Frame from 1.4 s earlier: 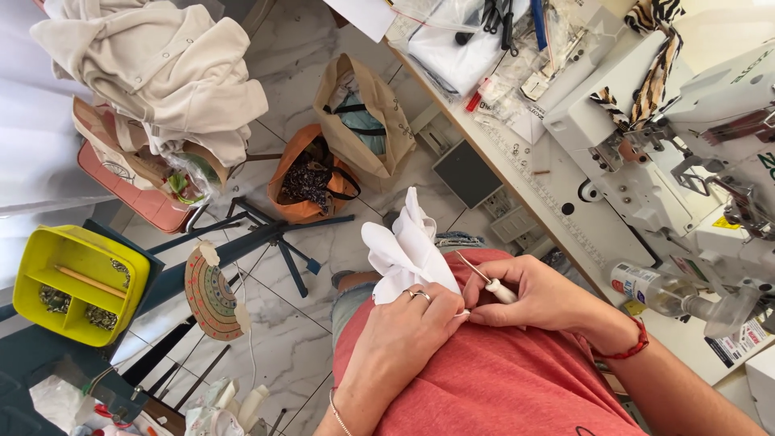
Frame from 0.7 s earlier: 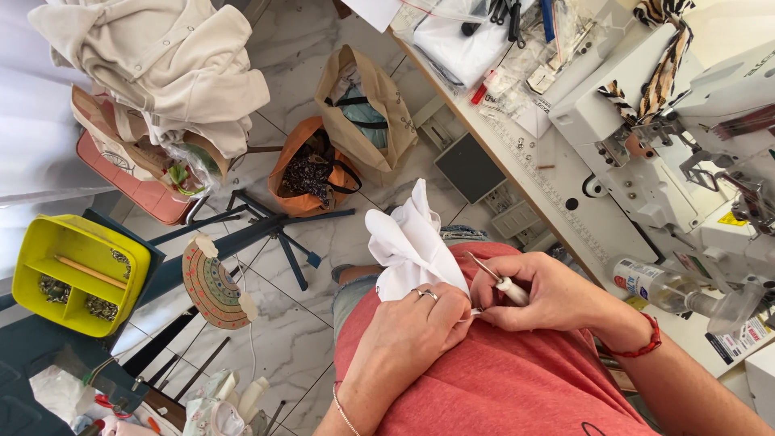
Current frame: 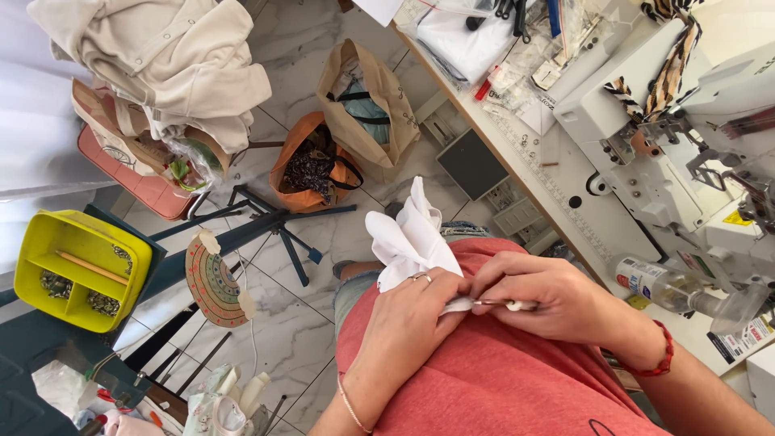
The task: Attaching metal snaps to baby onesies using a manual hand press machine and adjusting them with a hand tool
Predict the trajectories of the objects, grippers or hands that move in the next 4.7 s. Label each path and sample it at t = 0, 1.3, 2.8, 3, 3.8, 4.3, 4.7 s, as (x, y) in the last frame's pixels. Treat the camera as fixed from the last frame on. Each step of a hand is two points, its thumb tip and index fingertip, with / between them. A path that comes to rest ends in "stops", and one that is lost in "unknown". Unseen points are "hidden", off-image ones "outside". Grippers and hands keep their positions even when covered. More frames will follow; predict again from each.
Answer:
white-handled metal awl tool: (511, 305) (502, 274) (506, 270) (503, 282) (500, 276) stops
left hand: (462, 307)/(459, 294) (460, 288)/(447, 297) (458, 300)/(454, 293) (455, 290)/(451, 295) (450, 288)/(451, 296) (458, 293)/(455, 289) (460, 298)/(455, 290)
right hand: (486, 303)/(477, 308) (471, 299)/(478, 295) (475, 291)/(473, 293) (475, 292)/(477, 294) (470, 296)/(472, 296) (470, 294)/(473, 292) (475, 290)/(471, 289)

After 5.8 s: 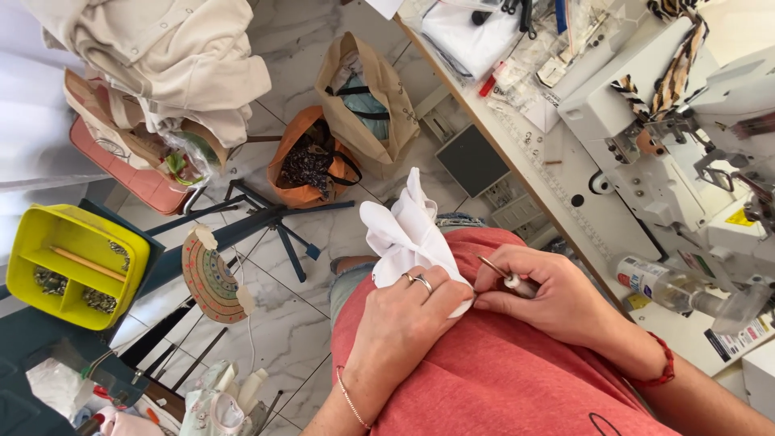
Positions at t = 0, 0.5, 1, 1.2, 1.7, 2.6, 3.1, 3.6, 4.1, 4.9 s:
white-handled metal awl tool: (510, 280) (506, 278) (505, 276) (502, 276) (507, 277) (508, 273) (511, 281) (513, 271) (508, 274) (502, 264)

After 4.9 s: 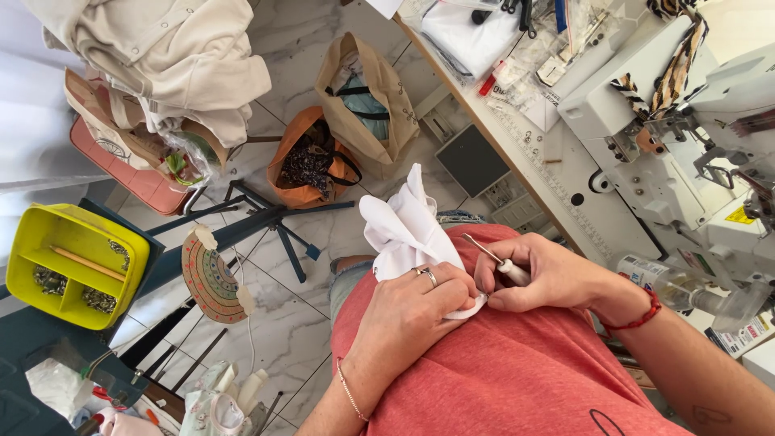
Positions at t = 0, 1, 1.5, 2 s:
white baby onesie: (407, 233) (404, 231) (403, 232) (388, 241)
white-handled metal awl tool: (505, 265) (514, 266) (568, 168) (566, 164)
left hand: (471, 297)/(457, 306) (464, 296)/(456, 288) (454, 286)/(446, 281) (436, 294)/(430, 292)
right hand: (487, 302)/(493, 294) (484, 284)/(481, 287) (544, 170)/(541, 166) (558, 167)/(564, 154)

